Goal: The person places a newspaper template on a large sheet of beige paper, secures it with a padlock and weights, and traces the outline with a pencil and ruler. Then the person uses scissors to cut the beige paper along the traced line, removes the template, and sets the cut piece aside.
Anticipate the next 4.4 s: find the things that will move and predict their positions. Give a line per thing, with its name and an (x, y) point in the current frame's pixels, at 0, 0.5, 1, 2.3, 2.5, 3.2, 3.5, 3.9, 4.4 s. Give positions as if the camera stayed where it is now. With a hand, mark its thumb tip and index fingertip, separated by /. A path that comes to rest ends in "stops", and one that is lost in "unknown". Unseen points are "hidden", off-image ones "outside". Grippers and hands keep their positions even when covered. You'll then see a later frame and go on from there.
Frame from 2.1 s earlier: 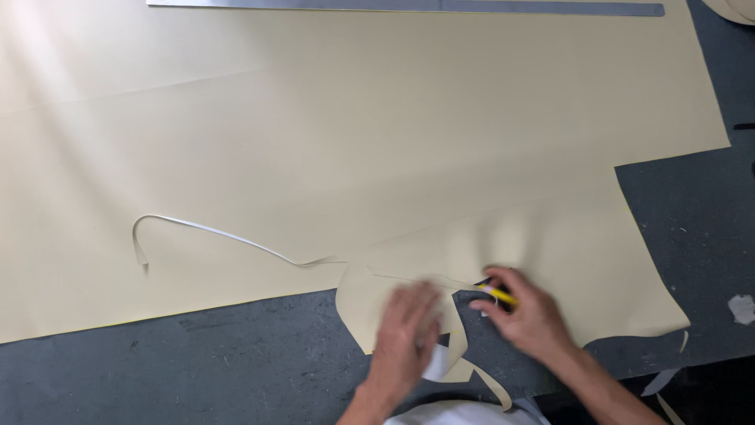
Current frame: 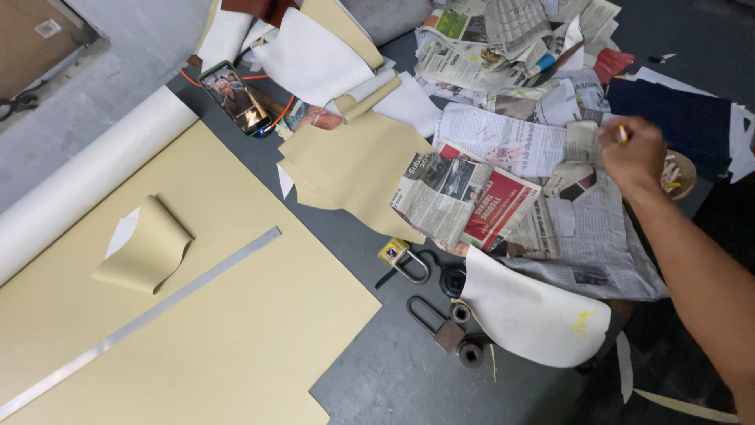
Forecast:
yellow pencil: (622, 133) (532, 189) (423, 255) (391, 402) (396, 346) (462, 215) (398, 288) (420, 274) (468, 242)
wide tapered newspaper template: (501, 142) (501, 142) (336, 282) (352, 396) (353, 382) (373, 336) (370, 332) (315, 330) (332, 296)
right hand: (602, 133)/(605, 124) (537, 100)/(535, 96) (394, 268)/(391, 264) (359, 416)/(365, 369) (365, 370)/(362, 351) (425, 243)/(409, 225) (393, 330)/(346, 283) (410, 306)/(404, 303) (430, 233)/(430, 244)

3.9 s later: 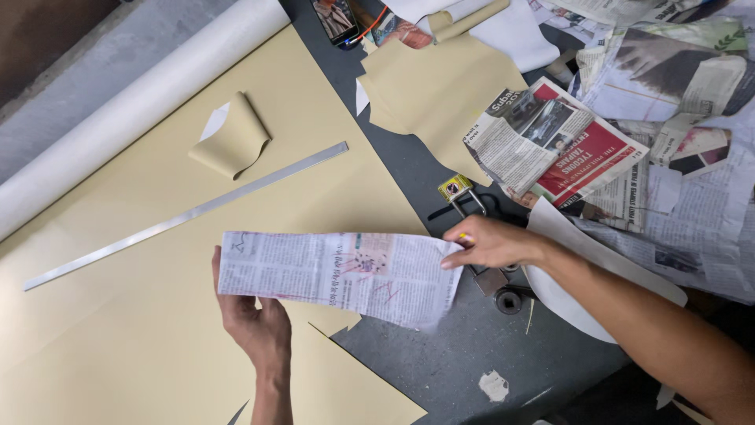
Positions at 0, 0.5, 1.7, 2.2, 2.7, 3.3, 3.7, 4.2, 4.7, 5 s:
yellow pencil: (465, 238) (530, 213) (749, 179) hidden hidden (711, 207) outside (470, 392) (402, 291) (329, 304)
wide tapered newspaper template: (342, 274) (366, 243) (486, 131) (486, 131) (486, 131) (486, 131) (486, 131) (486, 131) hidden hidden
narrow newspaper strip template: (664, 190) (664, 190) (664, 190) hidden hidden (646, 187) (684, 173) (359, 359) outside (237, 417)
left hand: (259, 276)/(243, 253) (262, 286)/(255, 268) unknown
right hand: (447, 269)/(441, 264) (487, 196)/(484, 208) (711, 134)/(702, 132) (525, 170)/(532, 167) (502, 169)/(509, 165) (651, 184)/(671, 167) outside (431, 406)/(419, 395) (366, 298)/(363, 288) (297, 301)/(302, 299)

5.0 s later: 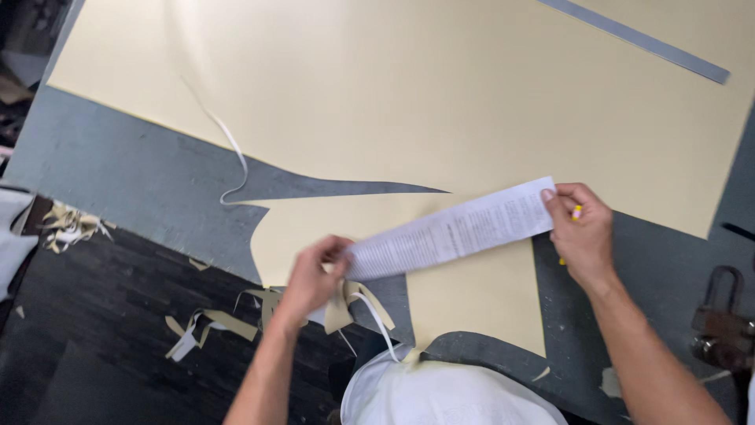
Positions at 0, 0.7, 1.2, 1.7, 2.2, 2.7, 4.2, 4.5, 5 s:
yellow pencil: (572, 227) (502, 235) (526, 240) (520, 243) (521, 242) (518, 245) (515, 244) (511, 241) (521, 251)
irregular beige paper offcut: (458, 272) (444, 270) (447, 281) stops
narrow newspaper strip template: (448, 234) (393, 231) (401, 238) (400, 240) (401, 238) (397, 238) stops
left hand: (350, 257)/(354, 248) (309, 229)/(302, 222) (306, 229)/(306, 227) (307, 230)/(294, 225) (307, 227)/(290, 219) stops
right hand: (545, 194)/(544, 195) (487, 225)/(497, 223) (501, 231)/(501, 236) (496, 239)/(504, 244) (496, 238)/(506, 243) (494, 239)/(504, 244) (492, 239)/(504, 243) (489, 237)/(498, 237) (488, 254)/(508, 250)

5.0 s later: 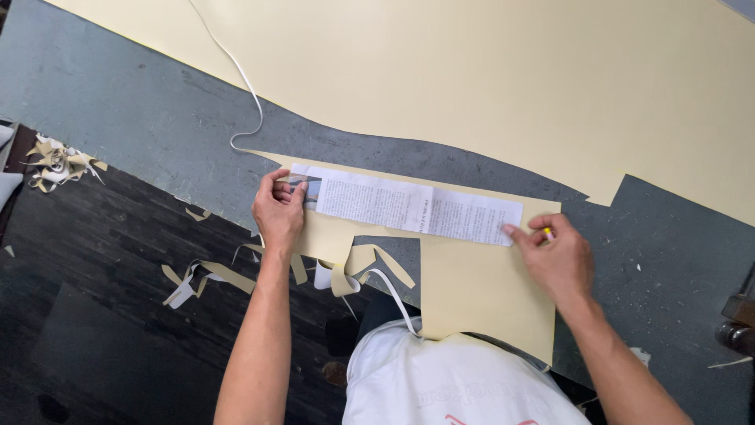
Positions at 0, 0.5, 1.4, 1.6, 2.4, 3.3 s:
yellow pencil: (549, 235) (548, 258) (582, 260) (549, 258) (582, 213) (582, 219)
narrow newspaper strip template: (408, 207) (407, 205) (511, 227) (423, 213) (432, 208) (430, 211)
left hand: (304, 186)/(288, 172) (304, 185)/(288, 171) (518, 233)/(524, 198) (355, 142)/(365, 125) (335, 185)/(323, 186) (333, 183)/(319, 180)
right hand: (510, 235)/(533, 231) (511, 237)/(520, 233) (531, 276)/(529, 217) (511, 277)/(515, 272) (536, 213)/(562, 221) (531, 219)/(560, 226)

